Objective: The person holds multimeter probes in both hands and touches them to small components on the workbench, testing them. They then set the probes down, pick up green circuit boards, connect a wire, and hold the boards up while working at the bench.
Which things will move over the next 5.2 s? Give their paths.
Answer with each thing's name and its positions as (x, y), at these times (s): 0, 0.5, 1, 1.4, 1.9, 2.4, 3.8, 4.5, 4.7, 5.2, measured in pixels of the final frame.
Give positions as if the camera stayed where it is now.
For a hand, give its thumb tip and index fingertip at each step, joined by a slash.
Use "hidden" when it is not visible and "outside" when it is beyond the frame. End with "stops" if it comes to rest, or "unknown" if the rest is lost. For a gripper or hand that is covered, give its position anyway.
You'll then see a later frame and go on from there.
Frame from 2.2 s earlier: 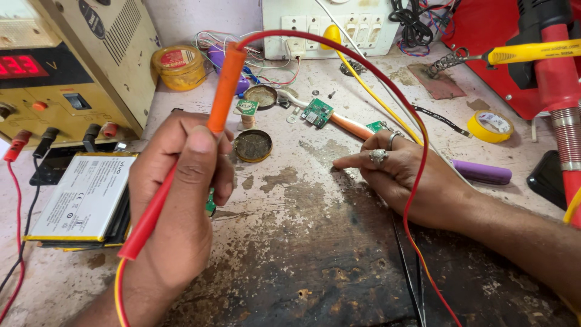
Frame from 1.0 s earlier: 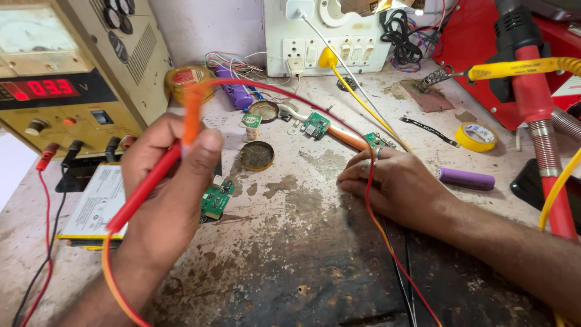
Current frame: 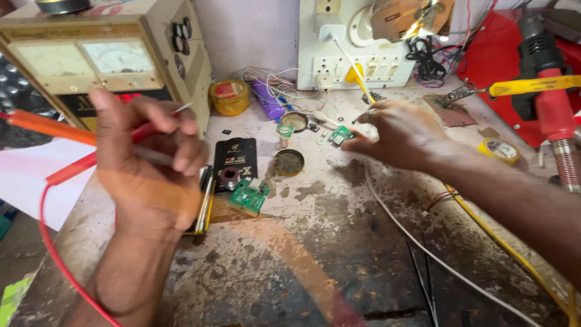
red and orange multimeter probes: (91, 148) (148, 132) (198, 165) (207, 168) (227, 193) stops
rectangular green circuit board: (401, 153) (401, 153) (401, 153) (408, 154) (370, 140) (307, 175) (323, 165) (318, 164) (312, 162) (311, 161)
squarish green circuit board: (340, 136) (340, 136) (340, 136) (340, 136) (340, 136) (340, 136) (338, 149) (329, 152) stops
white charging cable: (374, 191) (467, 207) (480, 208) (431, 222) (431, 222) (431, 222) (431, 222) (402, 104) (419, 106) (388, 135)
left hand: (88, 100)/(163, 140) (169, 106)/(204, 144) (230, 178)/(214, 203) (231, 183)/(195, 161) (346, 176)/(330, 151) (316, 178)/(318, 169) (327, 157)/(333, 157) (323, 161)/(325, 163) (320, 162)/(323, 162) (321, 159)/(323, 158)
right hand: (345, 149)/(360, 122) (419, 171)/(435, 141) (460, 135)/(452, 132) (442, 174)/(439, 159) (410, 142)/(399, 142) (416, 216)/(414, 203) (356, 144)/(345, 148) (395, 167)/(388, 149) (414, 174)/(404, 164) (389, 188)/(382, 186)

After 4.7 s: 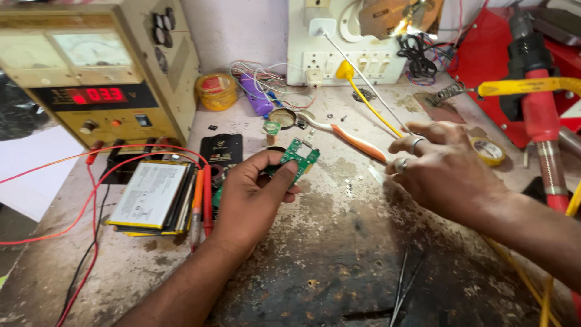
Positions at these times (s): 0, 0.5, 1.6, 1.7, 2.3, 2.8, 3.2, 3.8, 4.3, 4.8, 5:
rectangular green circuit board: (296, 162) (299, 158) (279, 148) (280, 146) (282, 149) (280, 147) (278, 148) (277, 147) (276, 147) (304, 169) (294, 165)
squarish green circuit board: (301, 156) (303, 153) (284, 140) (285, 140) (286, 142) (286, 141) (284, 143) (282, 142) (282, 142) (309, 164) (304, 166)
white charging cable: (390, 114) (350, 147) stops
bunch of tiny silver components: (349, 189) (345, 181) (325, 199) (324, 201) (312, 202) (308, 202) (308, 202) hidden hidden (308, 204) (308, 204)
left hand: (294, 167)/(297, 167) (295, 164)/(298, 163) (278, 154)/(279, 152) (277, 154)/(280, 152) (276, 150)/(280, 152) (276, 150)/(278, 151) (275, 151)/(278, 152) (273, 150)/(276, 152) (273, 150)/(276, 151) (300, 172)/(302, 165) (298, 173)/(289, 128)
right hand: (389, 180)/(380, 169) (365, 193)/(357, 191) (344, 202)/(325, 190) (343, 204)/(326, 192) (327, 198)/(327, 187) (316, 198)/(321, 195) (317, 199)/(314, 192) (307, 208)/(308, 202) (307, 203)/(305, 200) (322, 161)/(315, 149) (315, 169)/(309, 149)

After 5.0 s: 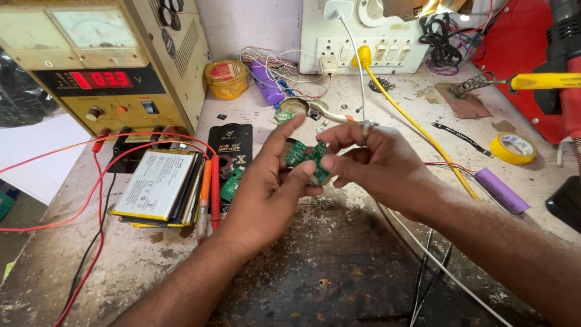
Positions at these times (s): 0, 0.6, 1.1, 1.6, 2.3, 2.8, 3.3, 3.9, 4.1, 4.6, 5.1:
rectangular green circuit board: (306, 159) (420, 121) (422, 129) stops
squarish green circuit board: (317, 161) (418, 124) (405, 126) stops
bunch of tiny silver components: (320, 203) (320, 203) (326, 192) (334, 189) (338, 187) stops
left hand: (310, 168)/(300, 118) (314, 186)/(312, 179) (314, 179)/(313, 171) (318, 179)/(316, 171) (332, 186)/(331, 183) (340, 182)/(343, 186) (339, 178)/(341, 181) (334, 171)/(335, 161) (330, 166)/(335, 163) (333, 169)/(340, 179) (339, 174)/(346, 185)
right hand: (329, 164)/(322, 142) (417, 120)/(418, 102) (350, 202)/(336, 193) (357, 197)/(351, 189) (351, 189)/(353, 195) (351, 177)/(344, 185) (353, 176)/(346, 180) (353, 163)/(342, 169) (347, 171)/(341, 167) (356, 179)/(353, 165) (356, 182)/(357, 171)

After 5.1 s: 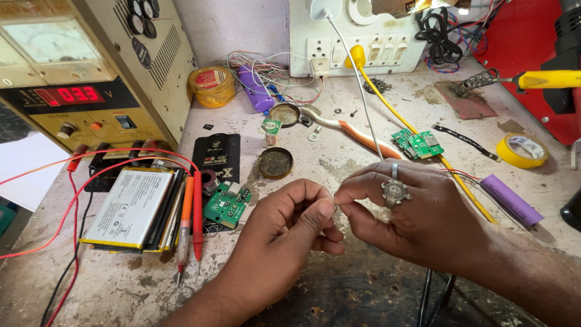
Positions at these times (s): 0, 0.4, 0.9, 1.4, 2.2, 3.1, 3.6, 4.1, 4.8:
left hand: (328, 203)/(338, 214) (328, 207)/(334, 214) (331, 206)/(335, 215) (330, 209)/(326, 212) (318, 244)/(307, 240) (294, 205)/(292, 198) (312, 205)/(310, 199) (327, 218)/(330, 217) (315, 212)/(314, 205)
right hand: (348, 212)/(349, 200) (354, 210)/(350, 196) (356, 218)/(362, 206) (353, 215)/(364, 191) (343, 233)/(336, 224) (337, 220)/(339, 209) (346, 198)/(345, 211) (340, 202)/(338, 216) (347, 228)/(347, 227)

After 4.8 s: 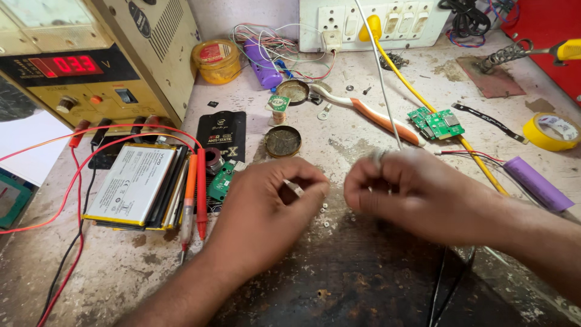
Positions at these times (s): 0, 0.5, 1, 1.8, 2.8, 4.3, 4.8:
bunch of tiny silver components: (324, 214) (319, 209) (321, 209) (321, 209) (330, 208) (341, 208) (341, 208)
left hand: (320, 192)/(319, 185) (303, 204)/(301, 195) (303, 200)/(301, 189) (296, 196)/(308, 190) (306, 206)/(307, 197) (331, 219)/(315, 213) (282, 149)/(282, 160)
right hand: (353, 210)/(354, 209) (339, 216)/(331, 210) (342, 198)/(332, 187) (348, 202)/(334, 197) (363, 210)/(352, 197) (354, 200)/(346, 189) (333, 226)/(329, 220)

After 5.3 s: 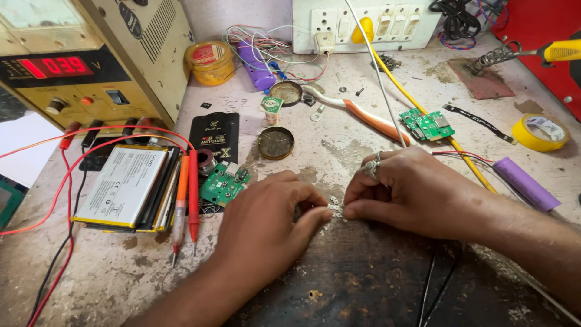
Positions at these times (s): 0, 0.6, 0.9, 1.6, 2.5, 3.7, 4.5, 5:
rectangular green circuit board: (435, 125) (435, 125) (435, 125) (427, 123) (314, 156) (254, 151) (320, 194) (340, 173)
squarish green circuit board: (413, 123) (413, 123) (413, 123) (413, 123) (413, 123) (271, 89) (393, 208) (427, 168)
bunch of tiny silver components: (334, 207) (341, 202) (344, 199) (344, 199) (344, 199) (344, 199) hidden hidden
left hand: (328, 217)/(322, 207) (263, 144)/(264, 141) (221, 113)/(219, 107) (255, 136)/(254, 127) (309, 169)/(316, 158) (257, 174)/(263, 161) (324, 229)/(319, 144) (347, 224)/(340, 127)
right hand: (349, 216)/(350, 201) (327, 224)/(323, 214) (362, 170)/(352, 164) (422, 147)/(410, 97) (418, 122)/(409, 116) (319, 97)/(292, 70) (410, 234)/(393, 159) (432, 184)/(417, 128)

